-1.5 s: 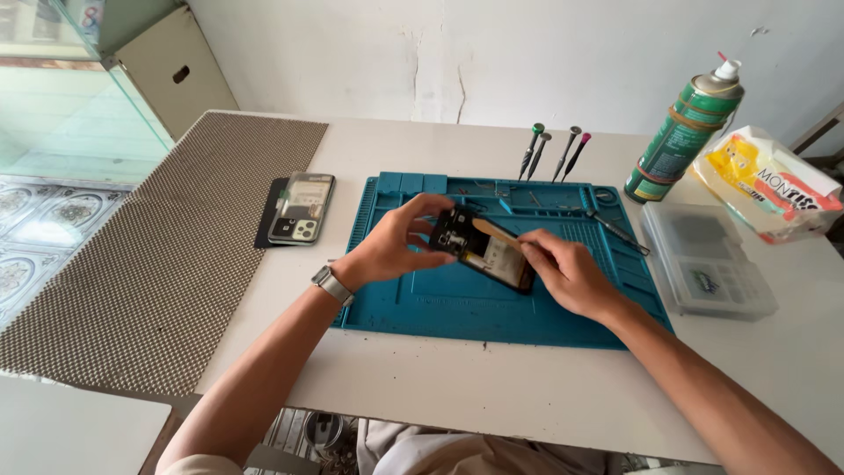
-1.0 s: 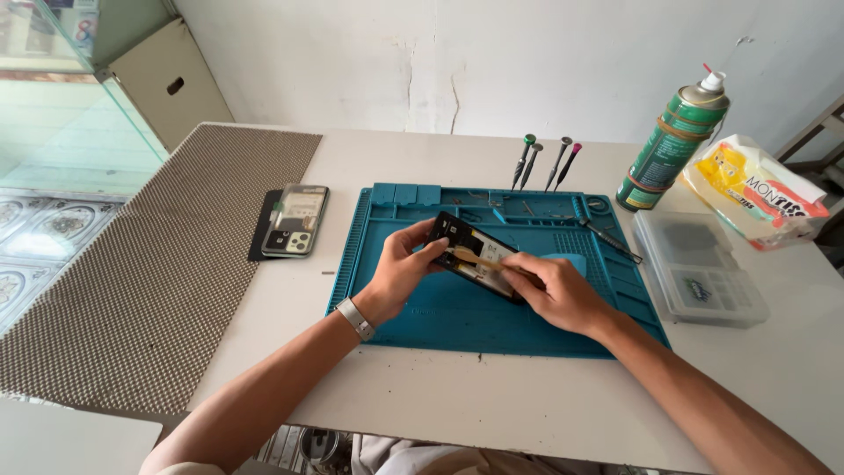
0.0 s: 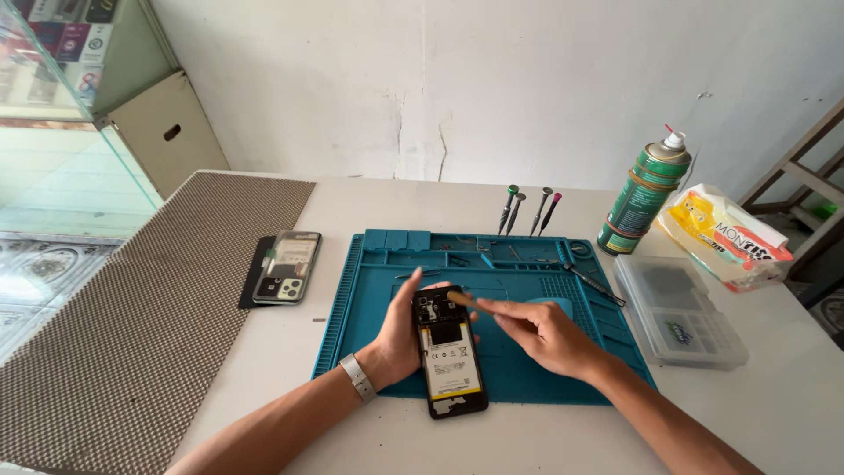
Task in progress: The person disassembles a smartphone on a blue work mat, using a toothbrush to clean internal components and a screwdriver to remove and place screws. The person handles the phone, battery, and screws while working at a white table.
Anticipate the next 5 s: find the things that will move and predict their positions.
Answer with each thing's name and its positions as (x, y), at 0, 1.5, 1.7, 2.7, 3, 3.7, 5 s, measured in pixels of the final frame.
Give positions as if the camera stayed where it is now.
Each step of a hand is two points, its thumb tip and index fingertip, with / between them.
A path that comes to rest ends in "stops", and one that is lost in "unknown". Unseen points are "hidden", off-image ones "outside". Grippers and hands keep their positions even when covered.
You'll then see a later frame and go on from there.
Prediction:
opened black smartphone: (448, 351) (445, 357) (443, 356) (428, 338) (425, 331) (422, 320) (429, 317)
wooden toothbrush: (494, 311) (496, 314) (500, 312) (502, 346) (490, 369) (483, 356) (479, 347)
left hand: (420, 273)/(461, 291) (408, 275)/(457, 287) (409, 280)/(456, 289) (382, 266)/(441, 279) (371, 267)/(427, 271) (357, 263)/(421, 255) (374, 265)/(466, 279)
right hand: (497, 325)/(480, 304) (502, 324)/(486, 306) (507, 325)/(490, 306) (501, 349)/(519, 356) (483, 373)/(529, 376) (479, 365)/(514, 359) (478, 351)/(505, 353)

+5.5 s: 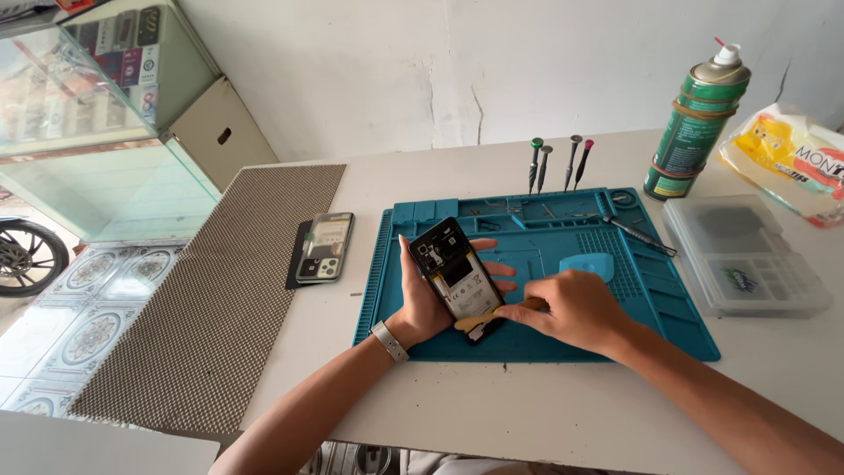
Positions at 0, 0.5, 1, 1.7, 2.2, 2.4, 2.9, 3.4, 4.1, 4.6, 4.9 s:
opened black smartphone: (458, 281) (463, 285) (448, 292) (471, 310) (455, 294) (429, 278) (464, 284) (458, 311) (492, 319) (492, 316) (487, 321)
wooden toothbrush: (508, 311) (486, 288) (476, 318) (490, 275) (514, 239) (563, 244) (579, 260) stops
dark gray precision screwdriver: (641, 236) (641, 236) (641, 236) (641, 236) (641, 236) (639, 233) (633, 226) (625, 221) (553, 242) (560, 236) (549, 246)
left hand: (395, 236)/(492, 241) (404, 242)/(491, 235) (384, 251)/(478, 251) (425, 254)/(495, 245) (403, 240)/(479, 241) (374, 232)/(439, 215) (410, 251)/(448, 248) (456, 295)/(454, 265) (477, 349)/(471, 295) (483, 353)/(475, 284) (489, 312)/(489, 275)
right hand: (503, 320)/(535, 321) (501, 309)/(480, 274) (498, 338)/(465, 306) (525, 290)/(489, 265) (538, 259)/(512, 230) (577, 244)/(572, 239) (623, 234)/(633, 225) (603, 218)/(614, 212) (552, 252)/(564, 223) (560, 242)/(577, 223) (548, 252)/(570, 226)

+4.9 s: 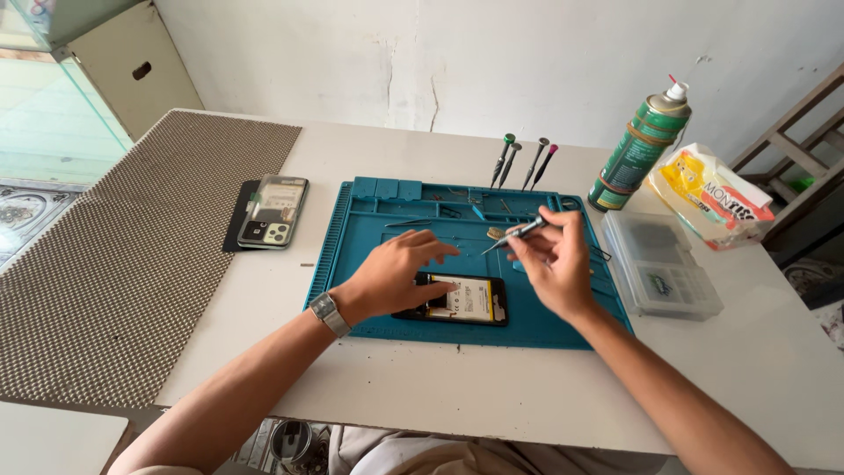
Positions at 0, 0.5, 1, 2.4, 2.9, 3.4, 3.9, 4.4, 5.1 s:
dark gray precision screwdriver: (517, 234) (500, 250) (500, 251) (507, 247) stops
left hand: (452, 290)/(455, 255) (455, 283)/(452, 272) (457, 282)/(455, 276) (464, 338)/(466, 301) stops
right hand: (514, 240)/(538, 218) (499, 258)/(525, 231) (499, 258)/(526, 231) (505, 249)/(513, 213) (515, 246)/(507, 231) (515, 251)/(512, 239) (504, 261)/(506, 245) (507, 258)/(512, 244) (505, 261)/(507, 230)

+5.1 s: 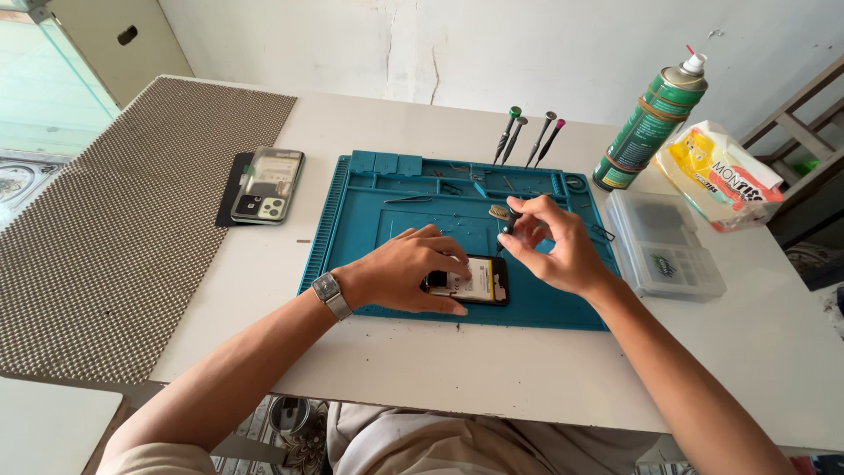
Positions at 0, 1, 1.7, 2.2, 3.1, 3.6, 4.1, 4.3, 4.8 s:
dark gray precision screwdriver: (508, 230) (494, 225) (500, 224) (499, 226) (526, 218) (519, 223) (517, 224) stops
left hand: (459, 316)/(462, 282) (459, 313)/(461, 282) (454, 262)/(454, 248) (454, 256)/(452, 253) (456, 321)/(467, 271) (459, 307)/(459, 270) stops
right hand: (504, 241)/(507, 209) (492, 233)/(504, 213) (504, 229)/(526, 202) (503, 231)/(525, 205) (525, 221)/(547, 192) (518, 227)/(537, 200) (514, 229)/(533, 199) (514, 235)/(528, 212) (512, 229)/(532, 222)

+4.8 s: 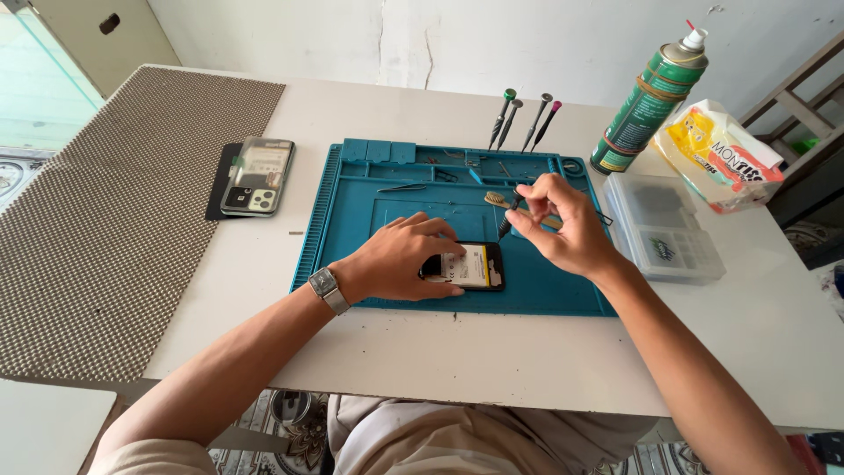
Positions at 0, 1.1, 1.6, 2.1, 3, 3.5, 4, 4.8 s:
dark gray precision screwdriver: (510, 215) (510, 211) (505, 196) (489, 193) (487, 210) (488, 210) (482, 211) (513, 208)
left hand: (455, 295)/(455, 257) (457, 294)/(457, 257) (453, 273)/(444, 246) (451, 270)/(442, 248) (442, 238)/(437, 232) (445, 240)/(438, 234) (444, 240)/(437, 237) (452, 291)/(450, 229)
right hand: (508, 215)/(529, 208) (510, 224)/(523, 200) (515, 191)/(535, 163) (496, 191)/(512, 176) (492, 214)/(512, 189) (492, 214)/(512, 187) (488, 218)/(507, 192) (515, 210)/(531, 180)

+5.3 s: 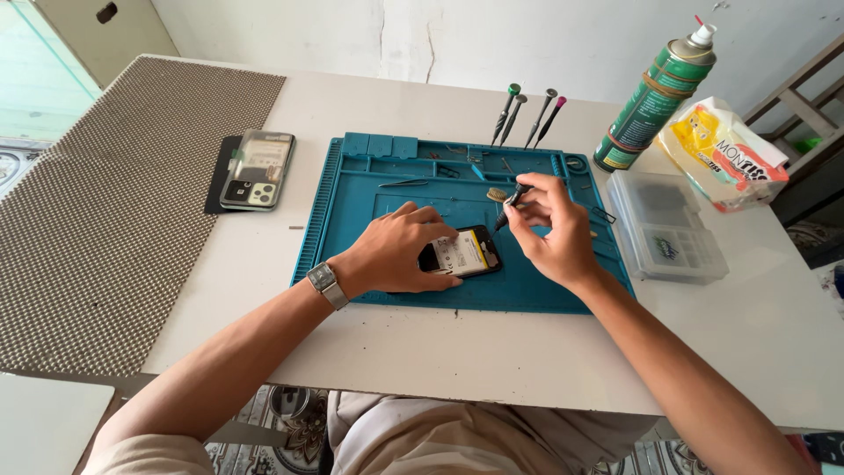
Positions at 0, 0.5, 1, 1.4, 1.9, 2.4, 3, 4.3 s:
dark gray precision screwdriver: (509, 208) (510, 208) (508, 207) (508, 209) (508, 205) (503, 204) (495, 198) (495, 203)
left hand: (454, 286)/(451, 237) (463, 280)/(482, 242) (463, 279)/(478, 241) (428, 215)/(430, 200) (395, 208)/(400, 203) (406, 221)/(414, 219) (410, 222)/(419, 215) (450, 238)/(452, 214)
right hand: (508, 210)/(520, 180) (511, 209)/(523, 195) (509, 213)/(521, 194) (505, 216)/(524, 202) (500, 219)/(523, 200) (498, 224)/(509, 184) (502, 196)/(526, 184) (505, 198)/(524, 176)

